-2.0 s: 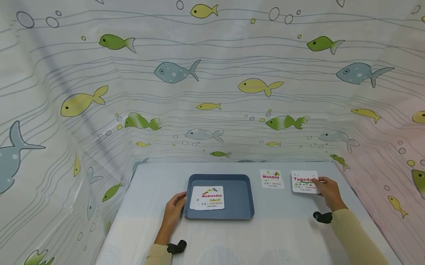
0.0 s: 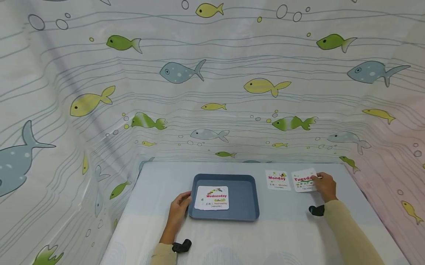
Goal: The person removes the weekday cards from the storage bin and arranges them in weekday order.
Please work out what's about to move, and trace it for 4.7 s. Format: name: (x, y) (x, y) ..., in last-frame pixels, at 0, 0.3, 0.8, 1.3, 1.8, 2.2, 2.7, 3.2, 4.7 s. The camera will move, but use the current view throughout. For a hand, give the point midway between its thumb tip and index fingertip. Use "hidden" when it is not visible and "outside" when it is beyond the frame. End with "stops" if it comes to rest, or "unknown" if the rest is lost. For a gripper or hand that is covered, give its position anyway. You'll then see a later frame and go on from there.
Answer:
right hand: (315, 178) (314, 178) (313, 180) (313, 182) (313, 183) (313, 183) (313, 184) (312, 185) (300, 188)

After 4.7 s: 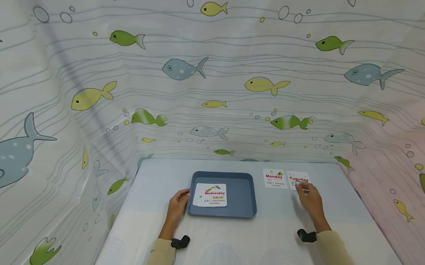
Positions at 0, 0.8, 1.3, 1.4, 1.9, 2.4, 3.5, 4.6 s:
right hand: (297, 186) (261, 188) (240, 195) (238, 196) (232, 199) (229, 199) (224, 199) (219, 199)

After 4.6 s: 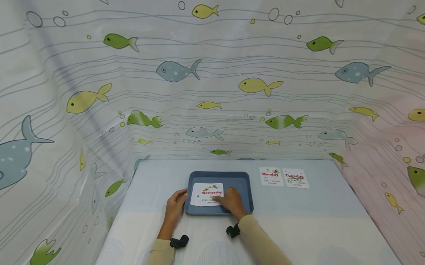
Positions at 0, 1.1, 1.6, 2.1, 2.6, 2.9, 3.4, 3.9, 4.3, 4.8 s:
white Wednesday card: (208, 194) (207, 195) (207, 195) (212, 193) (215, 194) (216, 194) (217, 193) (218, 194) (220, 193) (224, 190)
right hand: (216, 198) (215, 199) (213, 200) (217, 199) (219, 195) (221, 194) (221, 196) (223, 196) (225, 195) (229, 193)

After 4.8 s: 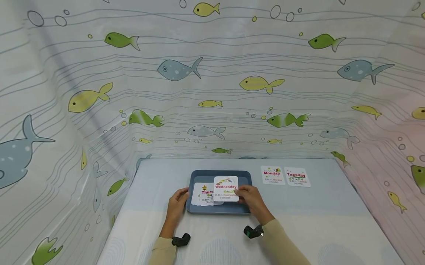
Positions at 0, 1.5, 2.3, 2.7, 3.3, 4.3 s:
white Wednesday card: (226, 188) (255, 187) (276, 187) (286, 186) (300, 184) (319, 179)
right hand: (231, 191) (261, 189) (282, 190) (293, 189) (308, 187) (329, 181)

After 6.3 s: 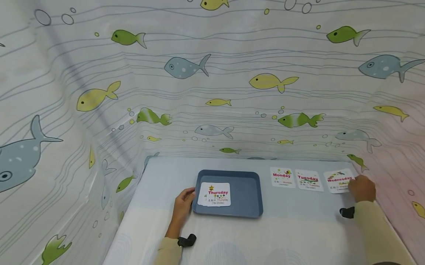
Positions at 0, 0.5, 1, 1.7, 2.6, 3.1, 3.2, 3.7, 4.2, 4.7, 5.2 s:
right hand: (354, 183) (355, 186) (354, 190) (351, 192) unknown

